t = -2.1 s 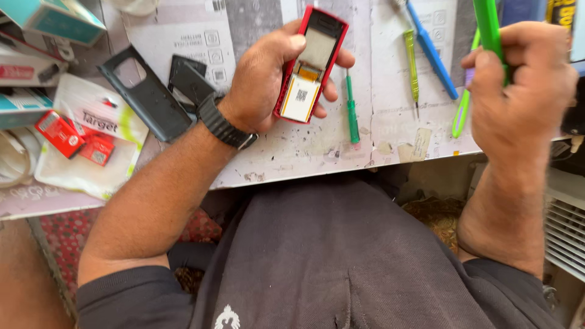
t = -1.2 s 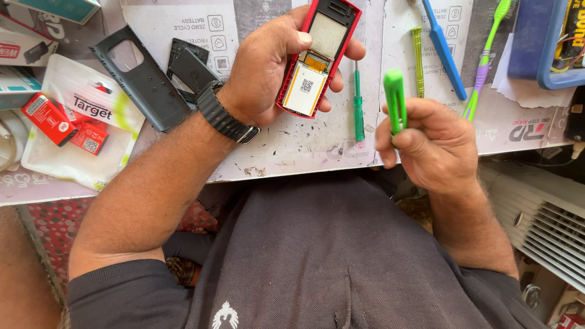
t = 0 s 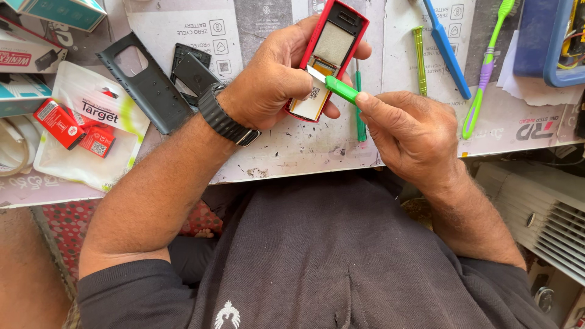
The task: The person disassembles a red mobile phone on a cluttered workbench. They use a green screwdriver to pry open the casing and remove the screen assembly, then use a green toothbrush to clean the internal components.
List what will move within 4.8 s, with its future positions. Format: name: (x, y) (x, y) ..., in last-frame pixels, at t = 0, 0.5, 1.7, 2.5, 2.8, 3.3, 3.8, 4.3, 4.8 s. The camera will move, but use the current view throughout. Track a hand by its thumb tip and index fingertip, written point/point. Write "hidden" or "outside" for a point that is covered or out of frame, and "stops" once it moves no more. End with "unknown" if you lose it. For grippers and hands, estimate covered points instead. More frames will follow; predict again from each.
green-handled craft knife: (364, 101) (369, 101) (370, 101) (366, 100) (373, 95) (365, 40) (333, 57) (299, 70) (329, 44)
left hand: (310, 88)/(357, 26) (309, 90)/(356, 20) (308, 84)/(355, 17) (306, 85)/(354, 15) (307, 83)/(354, 11) (312, 80)/(350, 5) (302, 82)/(347, 10) (329, 59)/(342, 2) (311, 84)/(350, 19)
right hand: (363, 110)/(359, 93) (365, 110)/(362, 92) (364, 111)/(368, 90) (359, 110)/(362, 90) (367, 107)/(375, 90) (335, 62)/(343, 52) (325, 60)/(328, 55) (313, 72)/(334, 67) (332, 47)/(341, 49)

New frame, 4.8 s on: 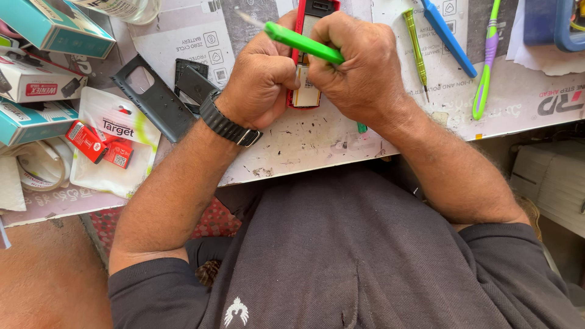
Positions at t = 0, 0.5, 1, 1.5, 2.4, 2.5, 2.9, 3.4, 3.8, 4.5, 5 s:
red mobile phone: (314, 51) (307, 48) (308, 50) (309, 47) (303, 51) (304, 51) (300, 52) (298, 50) (297, 48) (299, 54) (299, 56)
green-handled craft knife: (304, 44) (301, 63) (287, 58) (292, 50) (304, 34) (306, 33) (310, 24) (365, 29) (413, 62) (384, 108) (357, 125)
left hand: (294, 84)/(325, 17) (290, 87)/(317, 4) (316, 71)/(321, 11) (303, 75)/(319, 13) (297, 80)/(320, 22) (295, 81)/(317, 15) (295, 76)/(319, 22) (288, 55)/(310, 5) (290, 62)/(311, 6) (292, 59)/(309, 6) (287, 65)/(314, 12)
right hand: (308, 47)/(316, 48) (307, 63)/(305, 57) (293, 59)/(306, 59) (302, 55)/(308, 51) (305, 39)/(316, 48) (307, 37)/(318, 48) (308, 31)/(319, 44) (350, 47)/(349, 23) (396, 100)/(432, 39) (352, 91)/(357, 78) (326, 115)/(321, 100)

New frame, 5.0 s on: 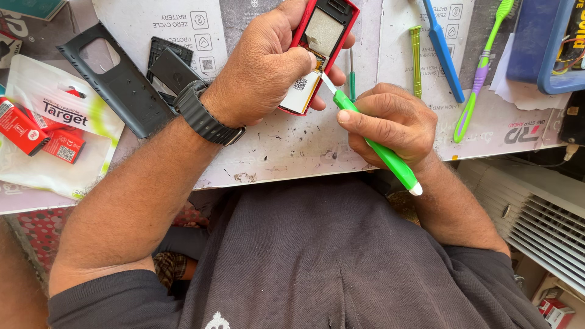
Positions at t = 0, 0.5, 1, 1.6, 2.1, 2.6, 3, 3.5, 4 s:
green-handled craft knife: (372, 138) (370, 133) (364, 134) (374, 130) (367, 134) (359, 135) (357, 134) (354, 133) (408, 126)
left hand: (304, 63)/(341, 9) (304, 63)/(341, 9) (306, 59)/(338, 1) (307, 58)/(337, 4) (308, 59)/(339, 5) (306, 59)/(336, 5) (306, 59)/(337, 9) (307, 57)/(338, 22) (305, 61)/(339, 20)
right hand: (335, 122)/(340, 109) (336, 120)/(338, 105) (339, 111)/(336, 105) (345, 109)/(344, 103) (341, 108)/(337, 104) (336, 113)/(333, 104) (336, 114)/(332, 104) (332, 115)/(330, 103) (374, 113)/(378, 96)

